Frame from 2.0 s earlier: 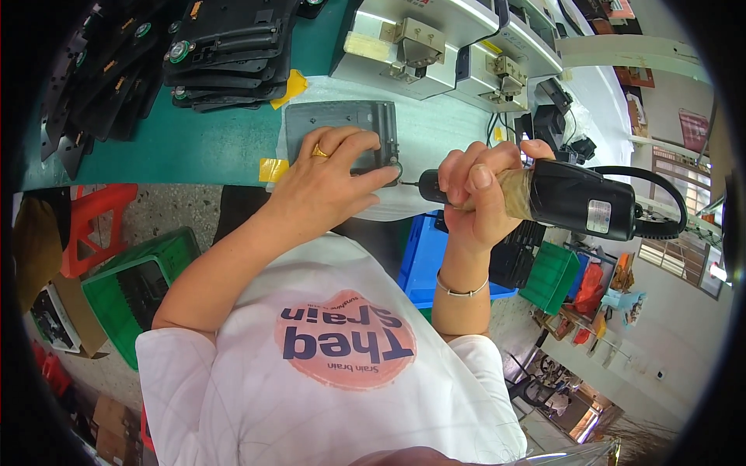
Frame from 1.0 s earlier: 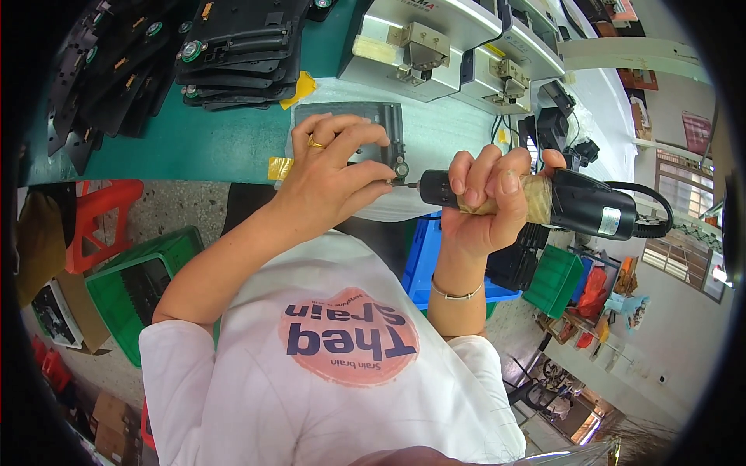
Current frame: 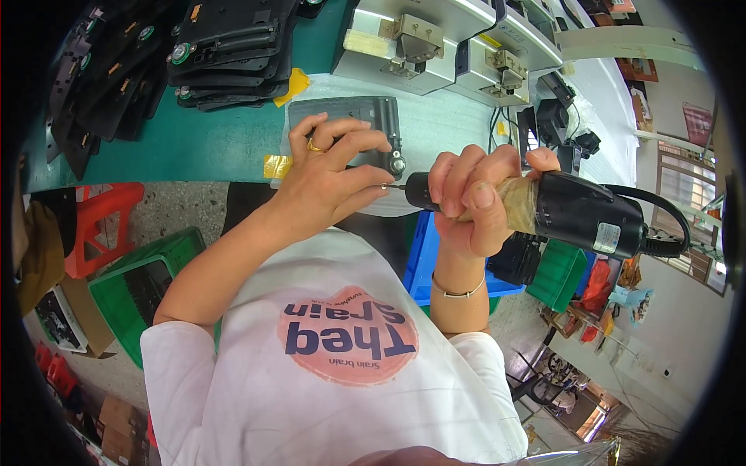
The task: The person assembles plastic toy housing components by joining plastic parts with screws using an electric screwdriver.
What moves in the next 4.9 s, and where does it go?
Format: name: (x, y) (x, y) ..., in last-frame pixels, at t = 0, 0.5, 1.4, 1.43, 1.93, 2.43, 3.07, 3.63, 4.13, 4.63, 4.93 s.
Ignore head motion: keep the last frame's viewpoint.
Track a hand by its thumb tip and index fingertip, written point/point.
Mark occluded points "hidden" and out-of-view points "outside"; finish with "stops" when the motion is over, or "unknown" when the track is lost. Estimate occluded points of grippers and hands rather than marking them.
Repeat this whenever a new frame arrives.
black electric screwdriver with taped grip: (540, 205) (541, 187) (519, 184) (517, 185) (521, 188) (513, 189) (612, 137) (599, 123) (603, 99) (592, 152) (513, 169)
left hand: (373, 195)/(379, 184) (374, 196)/(394, 166) (372, 191)/(392, 168) (372, 191)/(392, 168) (371, 187)/(396, 169) (374, 184)/(399, 164) (361, 189)/(387, 168) (359, 190)/(385, 169) (362, 189)/(388, 167) (328, 190)/(338, 157) (330, 197)/(344, 178)
right hand: (481, 189)/(547, 147) (493, 159)/(543, 131) (438, 154)/(508, 121) (438, 156)/(508, 128) (448, 150)/(525, 128) (446, 146)/(511, 135) (588, 87)/(622, 102) (568, 76)/(607, 83) (569, 61)/(604, 63) (563, 125)/(594, 96) (437, 152)/(499, 106)

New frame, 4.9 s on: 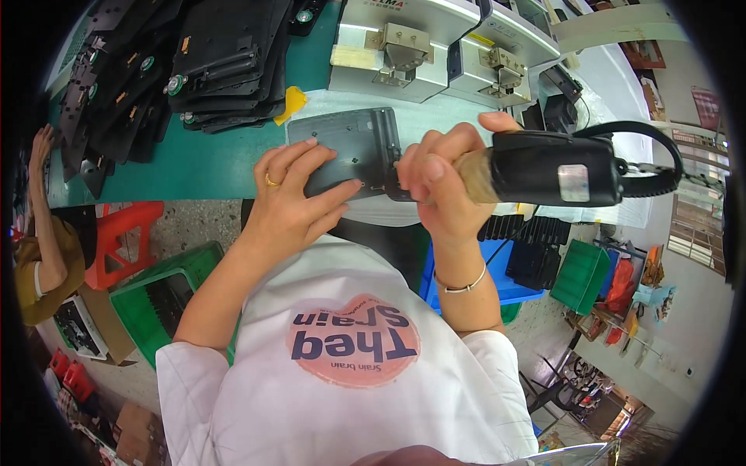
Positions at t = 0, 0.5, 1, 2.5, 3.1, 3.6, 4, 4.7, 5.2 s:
black electric screwdriver with taped grip: (507, 171) (481, 165) (429, 166) (477, 170) (514, 156) (521, 133) (533, 130) (480, 167) (470, 167)
left hand: (335, 209)/(347, 191) (337, 209)/(349, 190) (339, 206)/(347, 187) (345, 192)/(346, 186) stops
right hand: (426, 160)/(486, 106) (393, 158)/(449, 107) (340, 166)/(370, 99) (398, 150)/(462, 102) (582, 196)/(501, 80) (592, 175)/(515, 47) (604, 162)/(502, 59) (472, 194)/(459, 87) (442, 170)/(448, 105)

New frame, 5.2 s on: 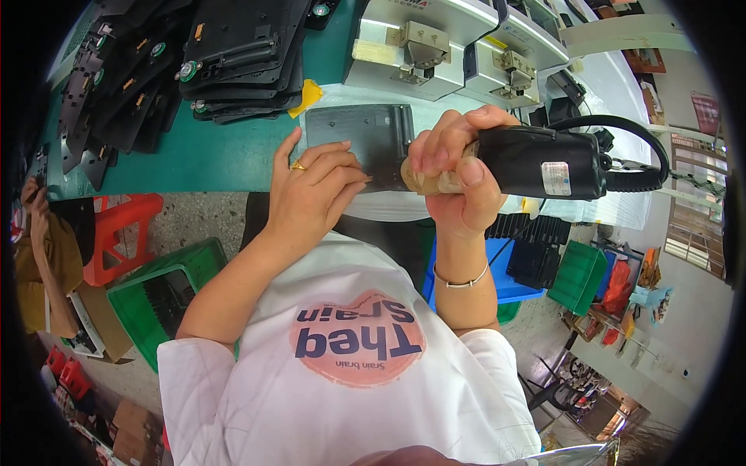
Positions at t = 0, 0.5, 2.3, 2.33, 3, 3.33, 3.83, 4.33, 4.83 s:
black electric screwdriver with taped grip: (492, 164) (482, 179) (511, 180) (514, 181) (525, 194) (528, 197) (539, 205) (537, 204) (531, 179)
left hand: (356, 188)/(356, 182) (355, 189)/(358, 182) (362, 185)/(362, 180) (362, 184)/(362, 181) (357, 182)/(355, 178) (358, 186)/(358, 175) (371, 196)/(369, 176) (368, 193)/(368, 185) (372, 200)/(369, 191)
right hand: (467, 166)/(471, 104) (438, 189)/(462, 137) (496, 192)/(508, 132) (497, 194)/(508, 134) (513, 203)/(525, 149) (513, 208)/(528, 153) (540, 220)/(556, 159) (540, 223)/(556, 157) (604, 226)/(543, 113)

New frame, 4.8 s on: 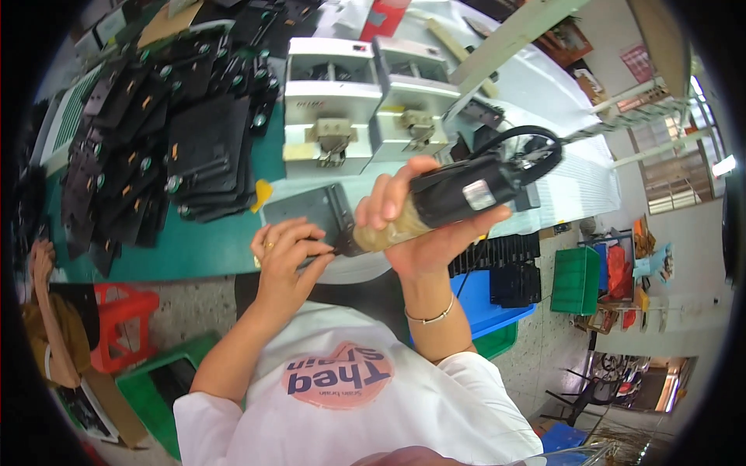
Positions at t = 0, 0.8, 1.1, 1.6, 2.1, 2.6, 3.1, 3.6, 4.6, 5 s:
black electric screwdriver with taped grip: (425, 206) (416, 217) (402, 213) (390, 212) (373, 207) (368, 214) (369, 206) (379, 227) (505, 134) (495, 114)
right hand: (518, 218)/(412, 154) (393, 228)/(404, 164) (371, 218)/(383, 169) (345, 219)/(368, 174) (328, 227)/(333, 178) (320, 226)/(338, 183) (322, 216)/(346, 162) (329, 232)/(356, 203) (481, 109)/(507, 98) (465, 102)/(487, 81)

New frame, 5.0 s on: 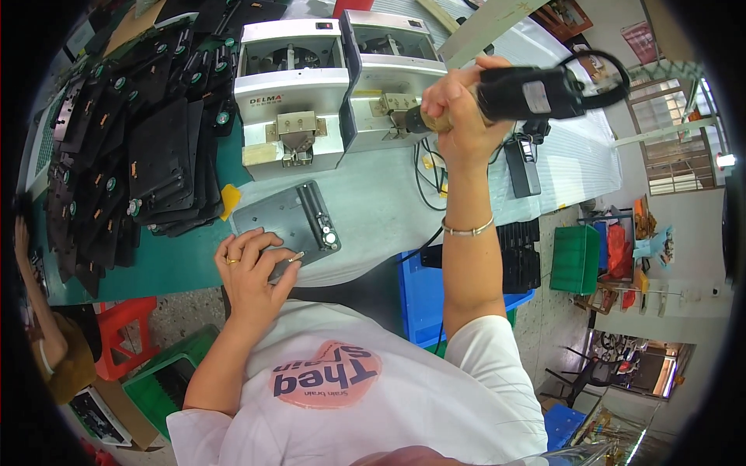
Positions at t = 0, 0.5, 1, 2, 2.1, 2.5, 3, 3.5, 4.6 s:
black electric screwdriver with taped grip: (486, 99) (473, 89) (336, 242) (308, 256) (304, 257) (300, 258) (318, 265) (450, 224) (455, 210)
black plastic housing plate: (286, 230) (284, 233) (285, 227) (288, 227) (287, 227) (287, 226) (287, 226) (285, 231) (308, 253)
left hand: (292, 267)/(288, 260) (293, 275)/(282, 247) (299, 269)/(283, 228) (303, 271)/(285, 232) (302, 271)/(284, 234) (303, 269)/(283, 238) (302, 269)/(284, 238) (290, 280)/(280, 233) (312, 298)/(314, 239)
right hand: (449, 85)/(476, 58) (448, 74)/(469, 51) (293, 241)/(326, 186) (273, 261)/(305, 196) (270, 260)/(297, 194) (264, 260)/(288, 203) (277, 258)/(303, 228) (433, 206)/(458, 170) (433, 194)/(455, 168)

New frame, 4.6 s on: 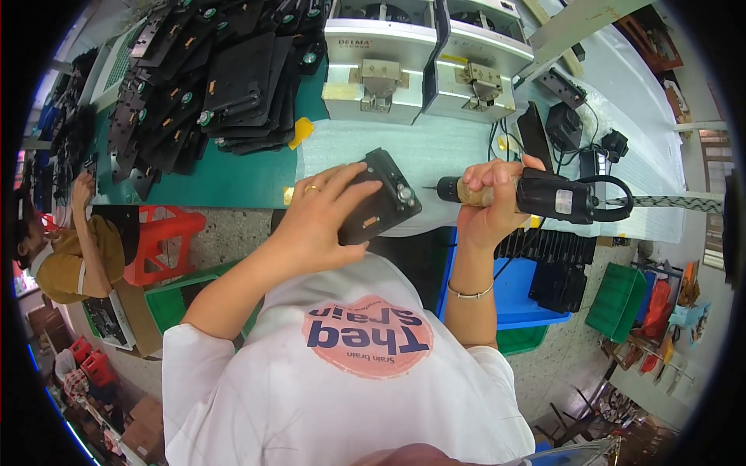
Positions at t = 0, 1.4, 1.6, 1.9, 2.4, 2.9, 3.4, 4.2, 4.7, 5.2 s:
black electric screwdriver with taped grip: (519, 193) (517, 194) (517, 197) (517, 196) (520, 199) (522, 200) (525, 195) (480, 71) (446, 59) (449, 37)
black plastic housing plate: (367, 200) (198, 50) (226, 70) (250, 79) stops
black plastic housing plate: (131, 107) (131, 107) (131, 107) (131, 107) (131, 107) (125, 103) (132, 104) (167, 181) (352, 196) (352, 181)
left hand: (358, 245)/(376, 188) (162, 66)/(154, 51) (188, 83)/(183, 68) (231, 101)/(216, 86) (210, 79)/(182, 59) (141, 112)/(129, 69) (135, 135)/(120, 90) (177, 248)/(132, 160) (337, 243)/(349, 168) (342, 228)/(342, 168)
right hand: (501, 171)/(527, 154) (499, 174)/(527, 154) (500, 176)/(528, 157) (501, 177)/(528, 158) (504, 179)/(528, 163) (505, 181)/(530, 165) (514, 179)/(543, 155) (441, 47)/(481, 18) (394, 44)/(435, 6) (397, 29)/(422, 1)

